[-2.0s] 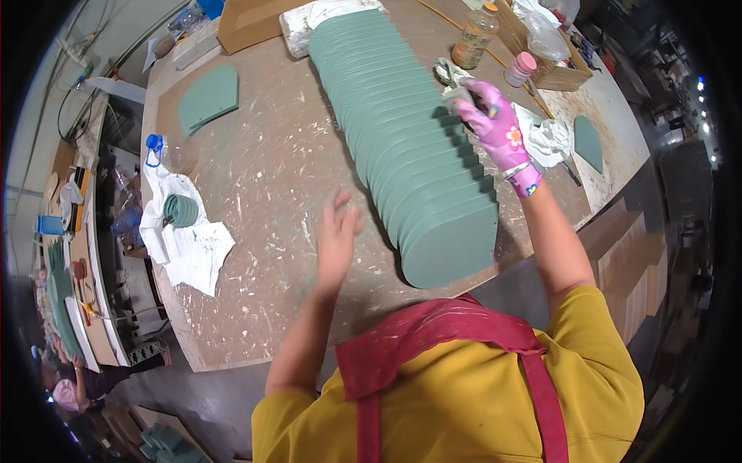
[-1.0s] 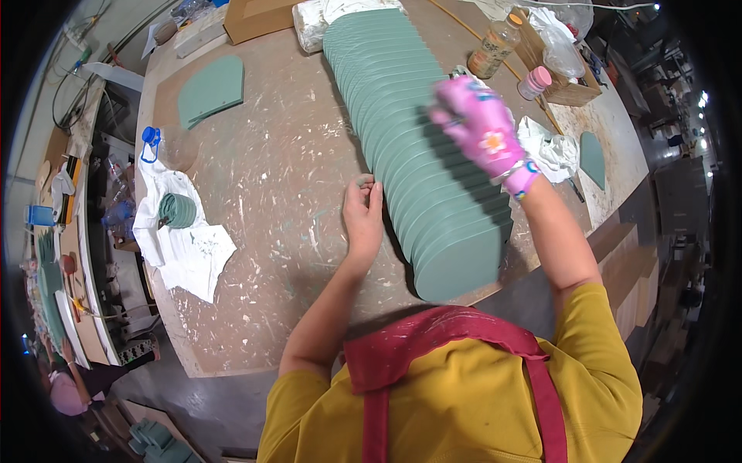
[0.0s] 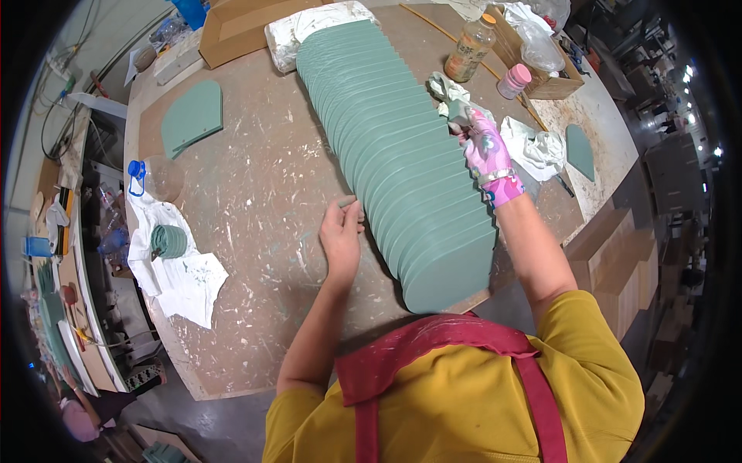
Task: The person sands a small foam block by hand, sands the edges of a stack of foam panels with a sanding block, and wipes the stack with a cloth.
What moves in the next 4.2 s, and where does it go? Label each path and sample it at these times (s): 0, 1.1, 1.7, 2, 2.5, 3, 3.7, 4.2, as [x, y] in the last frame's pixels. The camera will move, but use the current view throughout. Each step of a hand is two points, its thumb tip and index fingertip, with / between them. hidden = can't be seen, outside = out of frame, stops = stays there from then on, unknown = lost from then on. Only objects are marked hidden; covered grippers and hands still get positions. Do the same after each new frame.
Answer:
small grey-green sanding pad: [457, 113] [442, 94] [438, 89] [436, 86] [347, 109] [352, 97] [427, 75] [362, 82]
left hand: [355, 201]/[354, 198] [366, 185]/[346, 176] [362, 186]/[341, 175] [365, 186]/[341, 174] [359, 190]/[340, 176] [365, 189]/[337, 171] stops
right hand: [468, 108]/[462, 103] [439, 99]/[447, 88] [342, 143]/[336, 136] [435, 87]/[443, 77] [351, 118]/[356, 110] [363, 107]/[349, 83] [422, 76]/[431, 68] [364, 84]/[370, 78]

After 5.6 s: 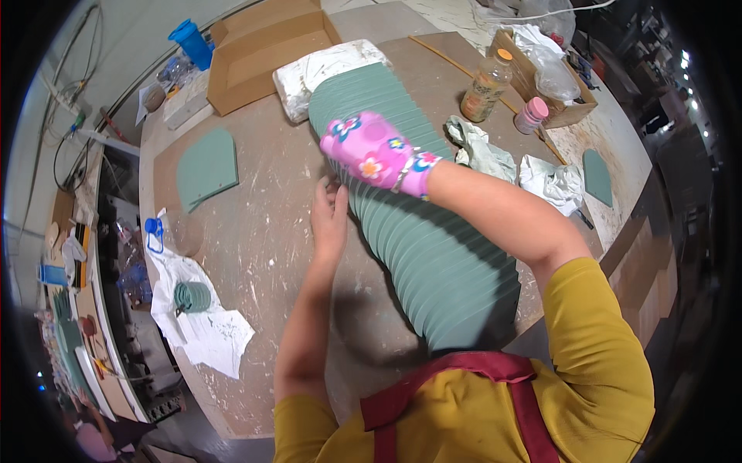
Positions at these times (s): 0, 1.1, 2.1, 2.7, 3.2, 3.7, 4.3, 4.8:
small grey-green sanding pad: hidden [426, 94] [442, 93] [351, 120] [434, 88] hidden hidden [424, 75]
left hand: [341, 187]/[333, 178] [348, 184]/[345, 182] [346, 187]/[346, 193] stops
right hand: [350, 150]/[342, 140] [423, 98]/[428, 88] [437, 94]/[443, 83] [358, 129]/[358, 116] [428, 88]/[434, 75] [338, 106]/[346, 110] [326, 138]/[321, 132] [419, 76]/[427, 69]

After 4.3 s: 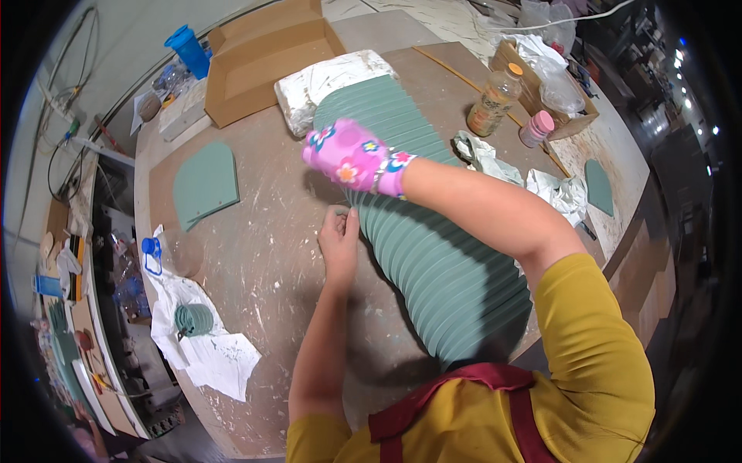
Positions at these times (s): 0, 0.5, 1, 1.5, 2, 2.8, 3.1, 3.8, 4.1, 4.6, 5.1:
small grey-green sanding pad: hidden [431, 89] [368, 99] [406, 85] [385, 84] [376, 82] [373, 82] [392, 70] [400, 66] [392, 69] [385, 73]
right hand: [331, 156]/[325, 149] [427, 90]/[434, 83] [368, 98]/[372, 91] [411, 88]/[413, 82] [388, 82]/[389, 76] [315, 110]/[325, 111] [372, 82]/[379, 77] [351, 76]/[350, 76] [392, 66]/[400, 59] [347, 75]/[347, 74] [389, 74]/[391, 68]

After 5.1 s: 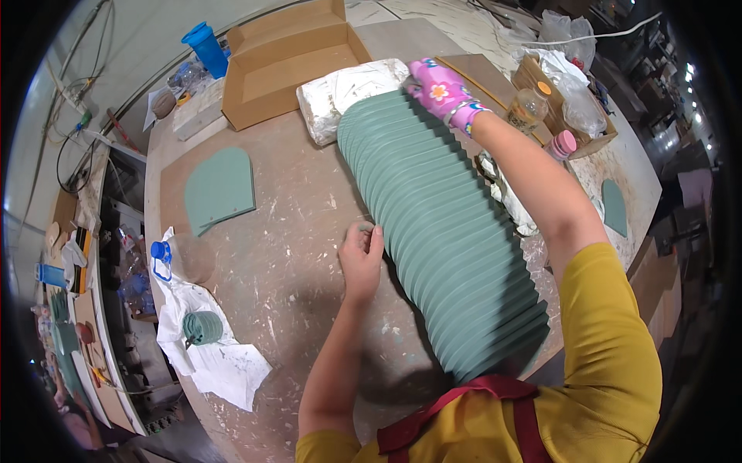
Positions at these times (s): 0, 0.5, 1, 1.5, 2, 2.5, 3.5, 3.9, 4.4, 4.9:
small grey-green sanding pad: [409, 84] [384, 90] [415, 81] [420, 76] [423, 78] [415, 81] [431, 84] [471, 115] [515, 156] [464, 152]
left hand: [375, 226]/[374, 229] [372, 229]/[369, 230] [374, 226]/[372, 228] [372, 226]/[370, 230] [371, 226]/[371, 228] [370, 227]/[370, 229] [370, 224]/[369, 228] [372, 224]/[372, 228] [359, 249]/[347, 235] [460, 383]/[413, 339]
right hand: [413, 86]/[416, 80] [388, 91]/[390, 83] [417, 81]/[418, 73] [417, 74]/[423, 69] [426, 81]/[424, 66] [421, 86]/[418, 77] [430, 88]/[431, 71] [408, 91]/[410, 90] [516, 152]/[512, 143] [470, 162]/[463, 142]

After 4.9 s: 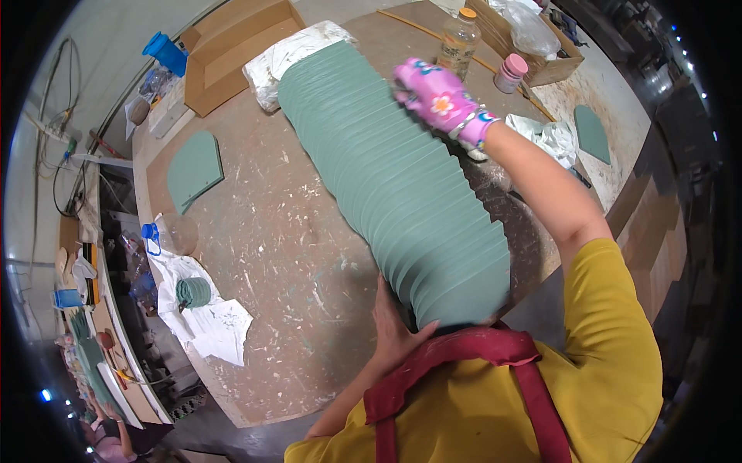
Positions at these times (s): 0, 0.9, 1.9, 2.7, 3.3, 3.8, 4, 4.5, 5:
small grey-green sanding pad: [398, 87] [392, 95] [415, 81] [400, 85] [385, 180] [434, 146] [476, 132] [349, 113] [379, 99]
right hand: [406, 96]/[395, 78] [410, 98]/[395, 87] [419, 85]/[415, 63] [399, 95]/[400, 68] [405, 192]/[385, 164] [448, 156]/[437, 129] [474, 137]/[478, 115] [353, 116]/[350, 102] [386, 106]/[381, 91]

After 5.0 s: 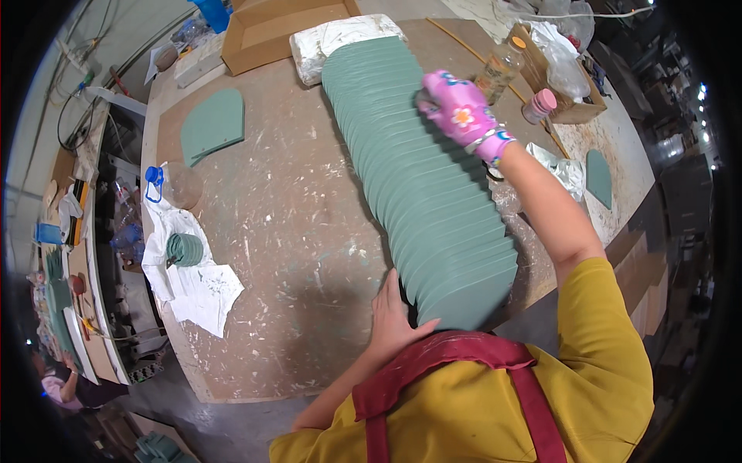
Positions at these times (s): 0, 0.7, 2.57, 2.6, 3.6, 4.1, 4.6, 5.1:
small grey-green sanding pad: [422, 98] [377, 85] [484, 186] [473, 190] [471, 184] [520, 171] [434, 232] [513, 191]
right hand: [427, 107]/[426, 91] [384, 86]/[386, 84] [482, 194]/[489, 172] [475, 196]/[480, 174] [476, 190]/[477, 165] [509, 173]/[520, 156] [442, 237]/[445, 218] [509, 194]/[519, 184]

